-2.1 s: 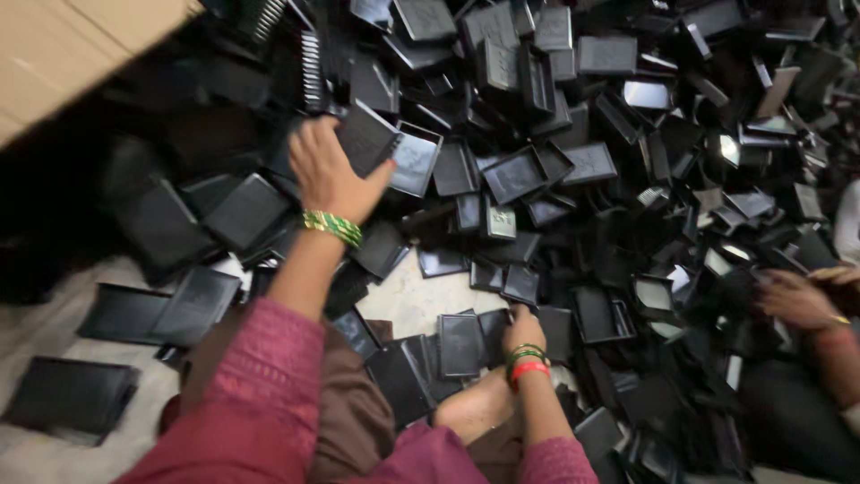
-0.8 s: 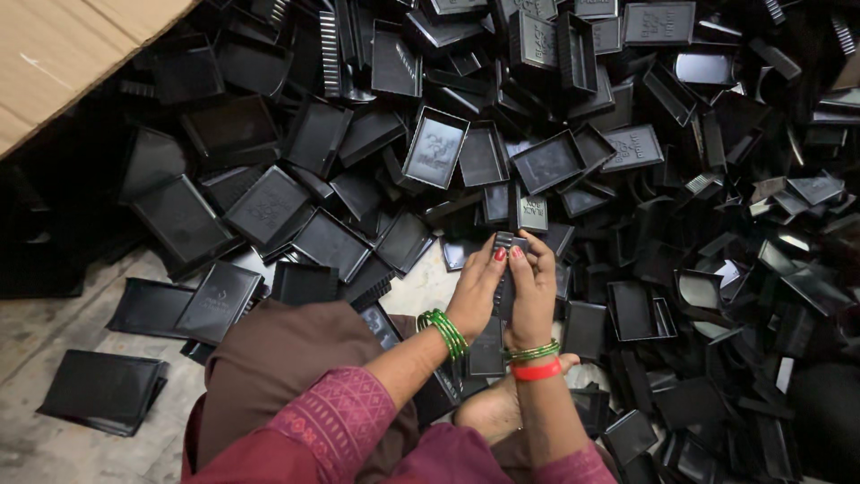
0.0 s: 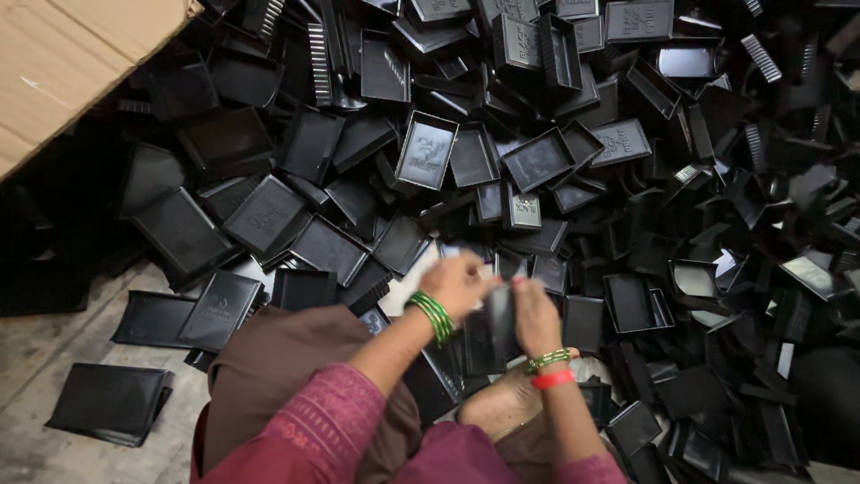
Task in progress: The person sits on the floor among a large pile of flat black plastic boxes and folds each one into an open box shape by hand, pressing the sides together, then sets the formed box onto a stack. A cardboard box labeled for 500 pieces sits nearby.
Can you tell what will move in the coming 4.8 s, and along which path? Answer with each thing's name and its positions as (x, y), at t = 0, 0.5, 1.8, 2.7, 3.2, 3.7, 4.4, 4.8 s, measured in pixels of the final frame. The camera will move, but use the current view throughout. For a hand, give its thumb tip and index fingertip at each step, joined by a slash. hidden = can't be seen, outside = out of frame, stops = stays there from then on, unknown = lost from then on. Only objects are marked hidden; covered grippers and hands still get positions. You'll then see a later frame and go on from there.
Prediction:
black plastic box: hidden hidden hidden hidden hidden (393, 236) (450, 252) (447, 255)
left hand: (502, 276)/(475, 263) (441, 178)/(398, 138) unknown
right hand: (520, 283)/(518, 294) (507, 196)/(523, 193) unknown

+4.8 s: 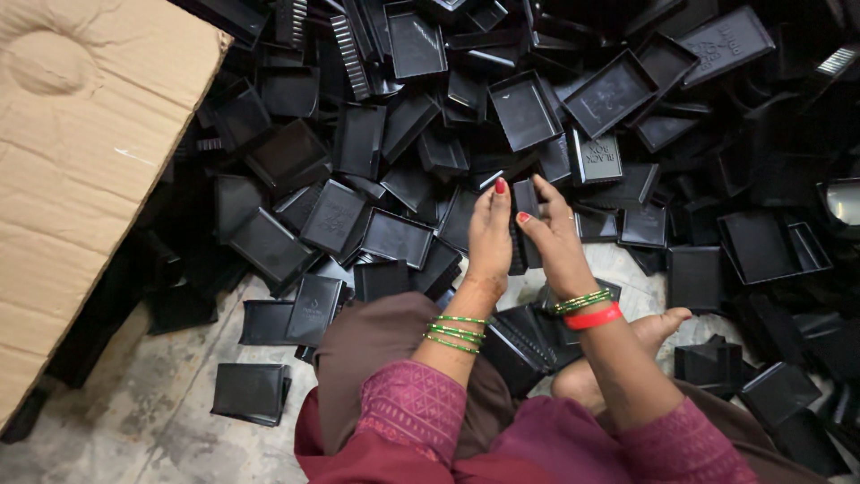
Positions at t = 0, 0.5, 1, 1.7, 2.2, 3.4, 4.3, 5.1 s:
black plastic box: (517, 226) (519, 228) (530, 239) (528, 238) (542, 248) (580, 364) stops
black plastic box: hidden hidden hidden hidden hidden hidden (491, 222) (520, 227)
left hand: (496, 188)/(509, 184) (491, 189)/(514, 189) (506, 197)/(518, 190) (504, 198)/(510, 183) (538, 205)/(536, 191) (529, 215)/(495, 194) (438, 168)/(499, 171) (481, 170)/(534, 175)
right hand: (523, 220)/(533, 180) (515, 231)/(528, 183) (531, 222)/(532, 188) (531, 221)/(534, 185) (560, 204)/(546, 188) (623, 200)/(660, 173) (607, 171)/(611, 178) (531, 208)/(541, 165)

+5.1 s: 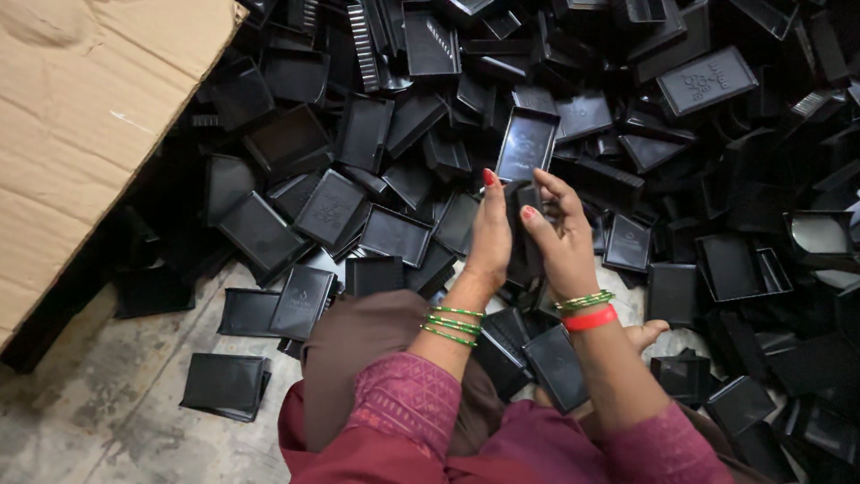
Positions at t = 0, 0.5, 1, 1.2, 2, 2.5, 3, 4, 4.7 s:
black plastic box: (523, 231) (542, 218) (563, 365) (526, 374) stops
black plastic box: hidden hidden hidden hidden (581, 240) (570, 226) (537, 232) (579, 306) (561, 424)
left hand: (481, 175)/(529, 184) (553, 209)/(540, 198) (528, 257)/(516, 244) (495, 258)/(500, 232) (546, 216)/(546, 222) (579, 236)/(570, 219) (527, 202)/(526, 194) (573, 250)/(541, 263) (494, 271)/(485, 233)
right hand: (526, 216)/(538, 175) (580, 204)/(555, 192) (575, 290)/(565, 291) (584, 247)/(589, 243) (618, 198)/(581, 206) (608, 194)/(577, 189) (552, 216)/(549, 195) (595, 308)/(589, 301) (596, 241)/(644, 226)

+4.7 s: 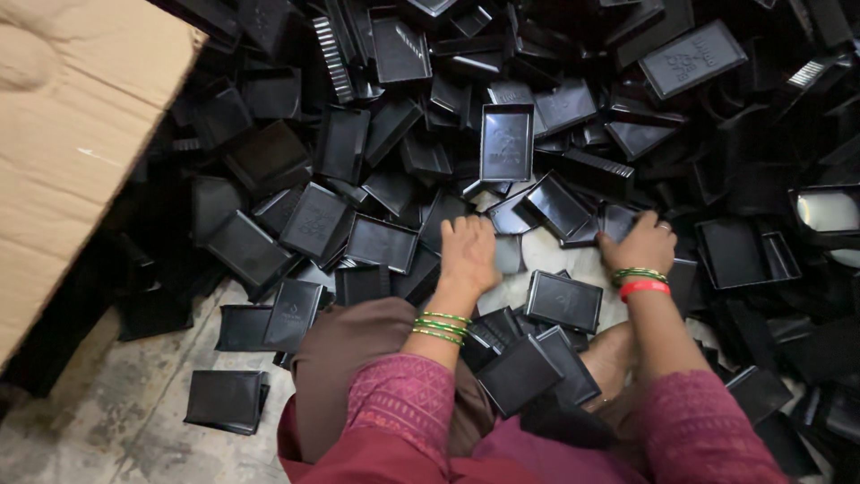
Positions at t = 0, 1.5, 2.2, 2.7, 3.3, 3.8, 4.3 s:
black plastic box: (618, 223) (557, 240) (547, 238) (550, 232) (550, 245) (606, 408) (611, 439)
left hand: (492, 269)/(481, 231) (524, 200)/(541, 197) (560, 216)/(540, 178) (574, 229)/(548, 177) (545, 202)/(527, 218) (486, 171)/(487, 182) (513, 208)/(497, 173)
right hand: (595, 232)/(644, 213) (552, 234)/(558, 209) (594, 197)/(563, 186) (610, 212)/(575, 178) (590, 212)/(567, 190) (625, 392)/(595, 345) (553, 227)/(605, 209)

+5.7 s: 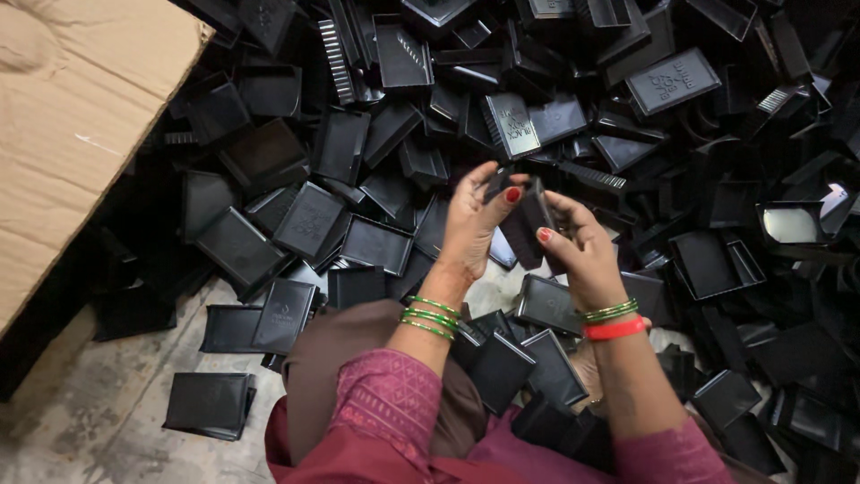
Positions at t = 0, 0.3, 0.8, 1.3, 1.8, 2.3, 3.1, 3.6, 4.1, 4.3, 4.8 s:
black plastic box: (533, 223) (529, 227) (531, 235) (595, 362) (571, 301) stops
black plastic box with ribbed edge: hidden hidden hidden hidden (582, 174) (553, 249) (519, 229) (525, 231) (529, 229) (516, 231) (546, 266)
left hand: (515, 192)/(497, 160) (509, 189)/(517, 171) (533, 199)/(532, 184) (560, 236)/(549, 247) (515, 275)/(490, 235) (558, 222)/(529, 179) (513, 175)/(538, 174) (533, 191)/(541, 177) (524, 186)/(536, 177) (491, 181)/(525, 180) (558, 208)/(531, 234)
right hand: (542, 235)/(545, 197) (533, 230)/(544, 192) (550, 211)/(547, 208) (603, 292)/(584, 306) (588, 186)/(601, 174) (568, 241)/(574, 227) (527, 220)/(553, 185) (541, 227)/(560, 188) (535, 225)/(551, 183) (529, 221)/(534, 186) (560, 267)/(568, 234)

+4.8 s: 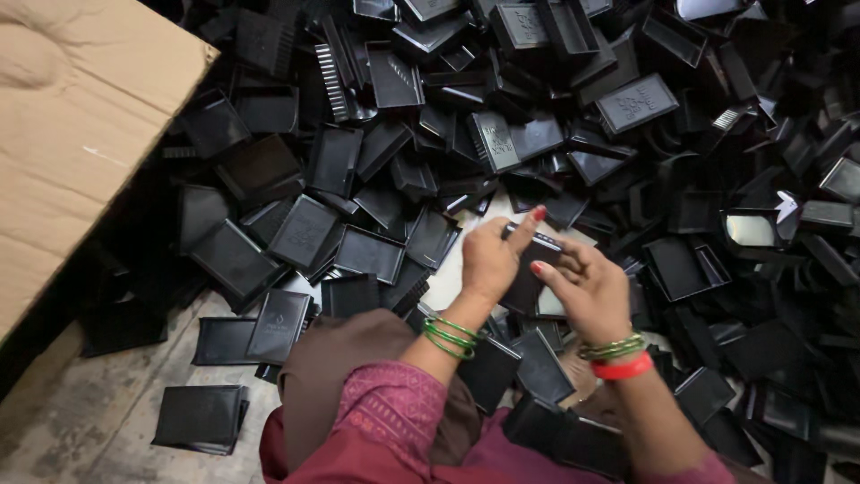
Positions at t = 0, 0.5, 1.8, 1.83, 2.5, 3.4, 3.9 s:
black plastic box with ribbed edge: (532, 266) (561, 430) stops
black plastic box with ribbed edge: hidden hidden (564, 229) (561, 228) (550, 215) (531, 208) (516, 219)
black plastic lid: hidden hidden (506, 212) (501, 206) (519, 199) (521, 210) (511, 219)
left hand: (540, 218)/(516, 244) (456, 205)/(435, 172) (490, 216)/(487, 221) (487, 210)/(482, 215) (526, 210)/(496, 196) (513, 203)/(533, 195) (487, 196)/(524, 192)
right hand: (544, 274)/(550, 243) (536, 217)/(536, 202) (593, 230)/(572, 223) (587, 226)/(566, 220) (568, 207)/(549, 195) (526, 223)/(553, 180) (513, 238)/(529, 191)

